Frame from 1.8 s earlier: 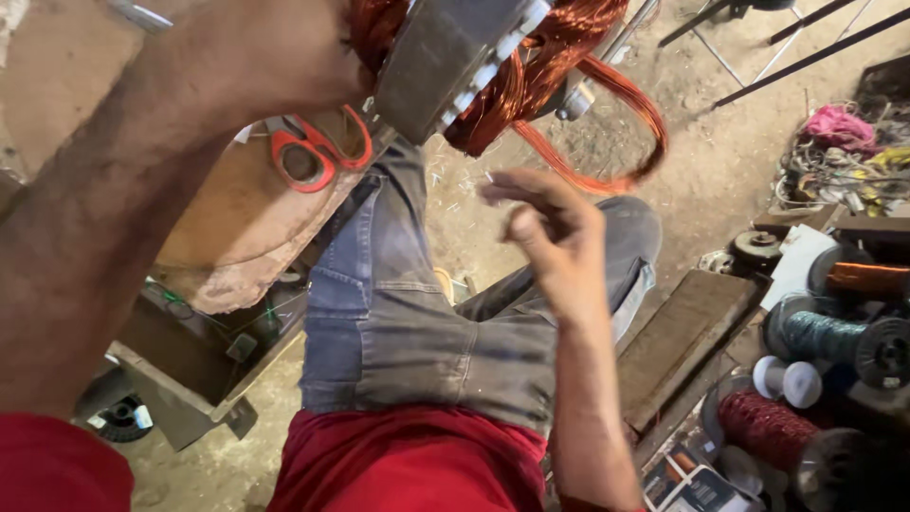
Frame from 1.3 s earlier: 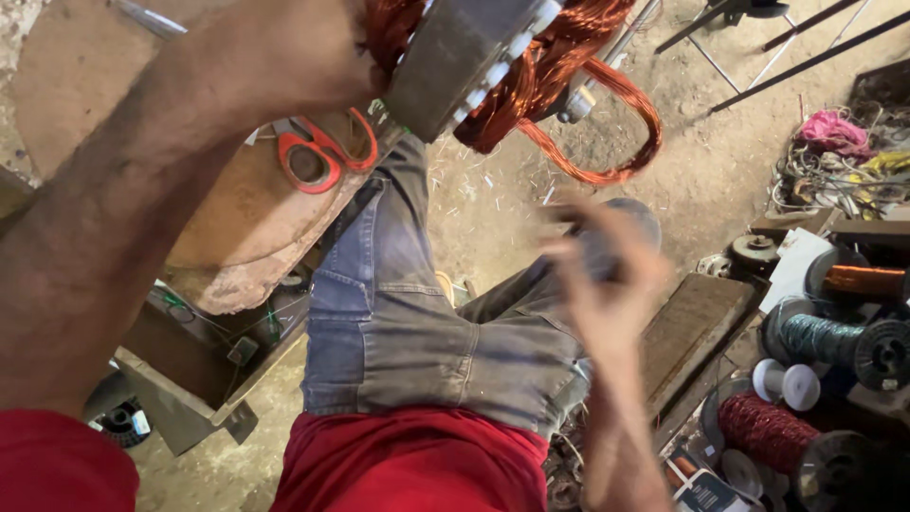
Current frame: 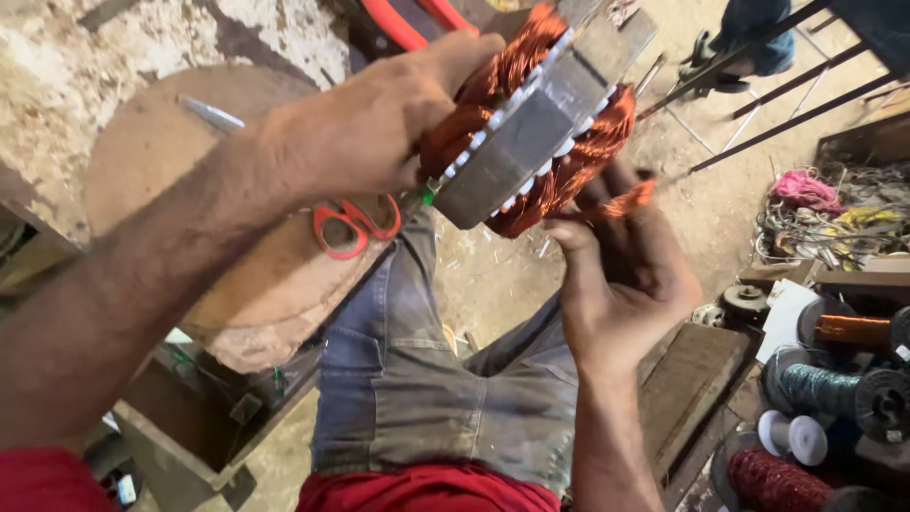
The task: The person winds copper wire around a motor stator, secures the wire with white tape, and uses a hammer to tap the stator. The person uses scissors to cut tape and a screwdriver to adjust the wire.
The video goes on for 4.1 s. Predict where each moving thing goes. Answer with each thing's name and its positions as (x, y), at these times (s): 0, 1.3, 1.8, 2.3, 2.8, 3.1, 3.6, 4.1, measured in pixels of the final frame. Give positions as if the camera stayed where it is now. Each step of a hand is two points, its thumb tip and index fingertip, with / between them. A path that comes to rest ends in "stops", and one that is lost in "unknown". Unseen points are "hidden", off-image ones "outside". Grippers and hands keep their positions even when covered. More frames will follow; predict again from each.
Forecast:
motor stator with copper windings: (526, 131) (511, 128) (521, 136) (500, 140) stops
red-handled scissors: (330, 210) (330, 210) (330, 210) (330, 210) (330, 210) (315, 198) (427, 295) (357, 303)
small white paper piece: hidden (286, 197) (286, 197) (286, 197) (286, 197) (290, 293) (270, 238) (279, 245)
left hand: (452, 158)/(498, 142) (429, 121)/(436, 107) (431, 116)/(437, 98) (395, 121)/(391, 118) (317, 254)/(284, 203) (301, 331)/(280, 304) (264, 250)/(260, 224) (278, 250)/(270, 226)
right hand: (561, 224)/(619, 169) (515, 205)/(531, 183) (507, 213)/(528, 186) (523, 219)/(522, 193) (418, 276)/(399, 248) (374, 262)/(346, 236) (419, 348)/(436, 327) (371, 396)/(390, 353)

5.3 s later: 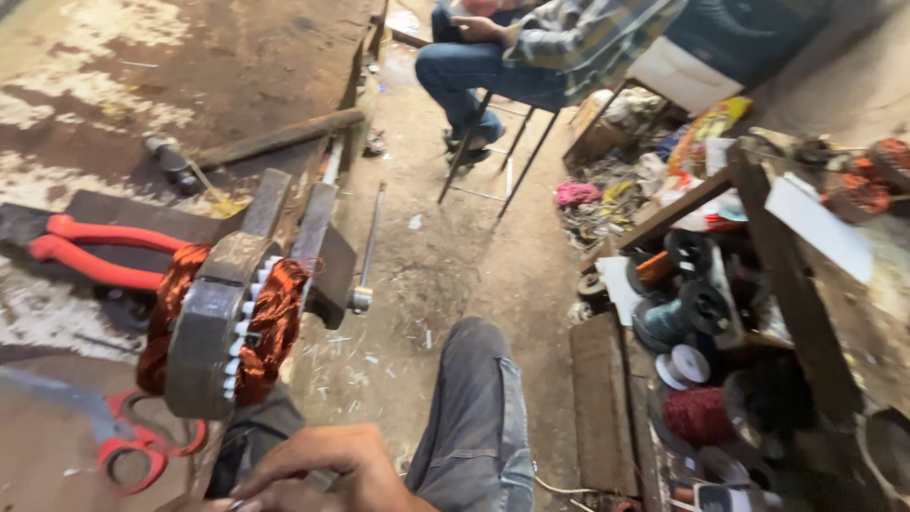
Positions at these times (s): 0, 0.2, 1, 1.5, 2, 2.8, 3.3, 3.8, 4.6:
small white paper piece: (245, 505) (262, 483) hidden hidden hidden hidden hidden hidden hidden
left hand: (243, 462)/(240, 444) (240, 485)/(236, 469) (132, 338)/(86, 299) (192, 335)/(177, 310) (197, 340)/(179, 321) (202, 332)/(187, 316) (205, 335)/(188, 305) (204, 333)/(190, 306) (176, 314)/(149, 309)
right hand: (269, 493)/(264, 491) (290, 481)/(277, 466) (307, 384)/(306, 364) (306, 370)/(300, 349) (299, 374)/(296, 351) (307, 378)/(294, 353) (308, 377)/(328, 369) (294, 360)/(298, 371) (303, 390)/(285, 363)

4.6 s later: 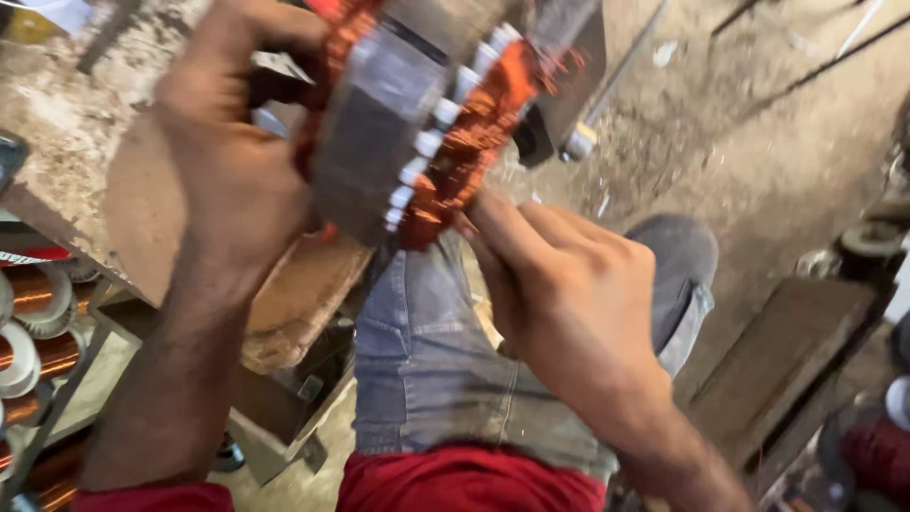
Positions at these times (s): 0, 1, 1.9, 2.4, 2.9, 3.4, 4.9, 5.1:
motor stator with copper windings: (405, 107) (509, 75) (476, 97) (392, 103) (383, 102) (379, 105) (526, 102) (526, 102)
white insulation paper strip: outside outside outside outside outside outside hidden (250, 121)
left hand: (371, 73)/(343, 54) (439, 50)/(464, 16) (413, 74)/(442, 21) (423, 127)/outside (420, 77)/(411, 17) (404, 52)/(400, 54) (5, 8)/(16, 17) (137, 178)/(109, 154)
right hand: (480, 232)/(472, 193) (563, 121)/(574, 80) (546, 134)/(553, 111) (497, 132)/(510, 95) (496, 140)/(509, 106) (477, 95)/(530, 27) (347, 266)/(337, 225) (366, 265)/(361, 238)

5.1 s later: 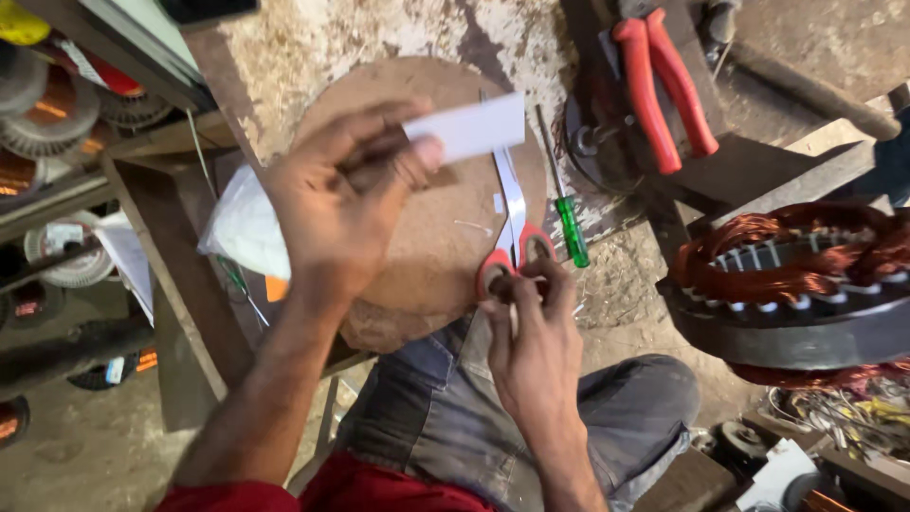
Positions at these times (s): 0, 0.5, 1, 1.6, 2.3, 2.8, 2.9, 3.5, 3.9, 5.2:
motor stator with copper windings: (796, 296) (796, 296) (796, 296) (796, 296) (796, 296) (796, 296) (796, 296) (796, 296) (796, 296) (647, 228)
red-handled scissors: (515, 225) (505, 350) (485, 310) (495, 323) (523, 215) stops
white insulation paper strip: (466, 128) (513, 209) (463, 210) (485, 241) (512, 311) (520, 348) (517, 351) (490, 354) (675, 267) hidden
left hand: (427, 152)/(416, 116) (460, 228)/(458, 190) (451, 231)/(444, 186) (487, 256)/(489, 227) (496, 330)/(522, 313) (520, 357)/(533, 337) (521, 355)/(537, 348) (524, 366)/(535, 361) (619, 166)/(632, 152) (669, 198)/(644, 188)
right hand: (489, 303)/(504, 281) (473, 437)/(483, 367) (454, 375)/(474, 366) (451, 399)/(472, 370) (532, 340)/(556, 297) (539, 384)/(561, 354) (542, 382)/(557, 368) (559, 405)/(569, 392) (720, 353)/(767, 365) unknown

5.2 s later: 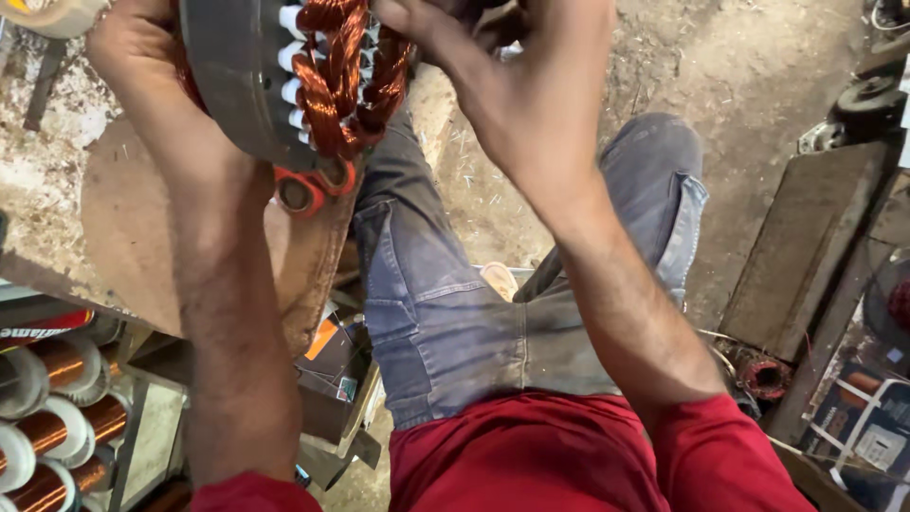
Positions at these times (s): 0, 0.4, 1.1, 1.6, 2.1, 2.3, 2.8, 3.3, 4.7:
motor stator with copper windings: (291, 64) (284, 60) (290, 29) (319, 14) (301, 4) stops
metal vise handle: hidden hidden hidden outside outside outside outside outside (550, 37)
left hand: (272, 19)/(253, 34) (285, 44)/(273, 38) (300, 41)/(285, 20) (301, 9)/outside (405, 127)/(424, 109) (556, 223)/(551, 216) (458, 146)/(463, 110) (457, 151)/(469, 122) (377, 170)/(294, 116)

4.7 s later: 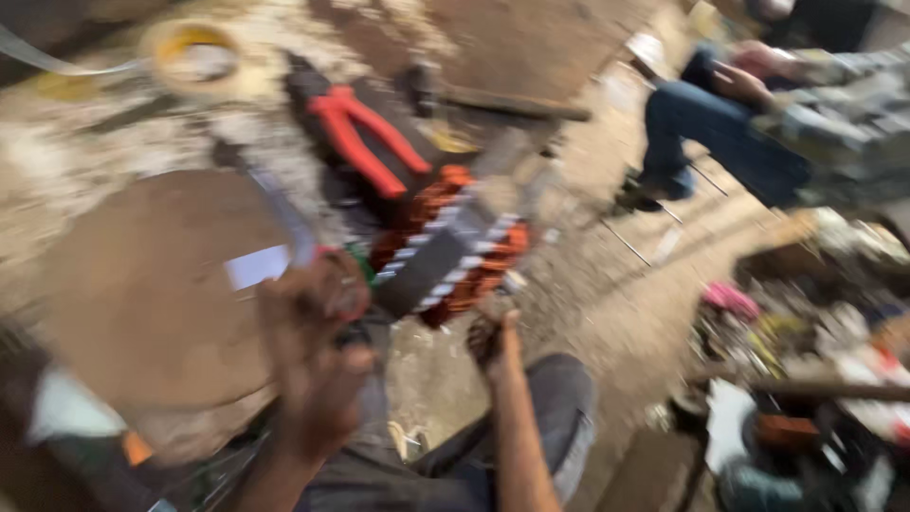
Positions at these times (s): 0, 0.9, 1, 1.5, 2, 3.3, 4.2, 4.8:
motor stator with copper windings: (448, 249) (440, 260) (341, 358) (107, 281) (75, 257) (71, 244) (112, 261) (108, 263)
ball-peen hammer with wooden handle: (483, 100) (483, 100) (483, 100) (483, 100) hidden (203, 330) (247, 340) (272, 346)
left hand: (401, 341)/(357, 273) (501, 277)/(463, 199) (378, 372)/(353, 297) (87, 273)/(92, 236) (6, 224)/(63, 203) outside/(51, 211) (74, 251)/(83, 215) (86, 246)/(81, 221)
right hand: (519, 286)/(473, 283) (698, 155)/(657, 173) (689, 244)/(648, 255) (527, 106)/(536, 87) (520, 114)/(534, 80) (269, 364)/(254, 306) (475, 363)/(498, 302) (337, 388)/(331, 342)

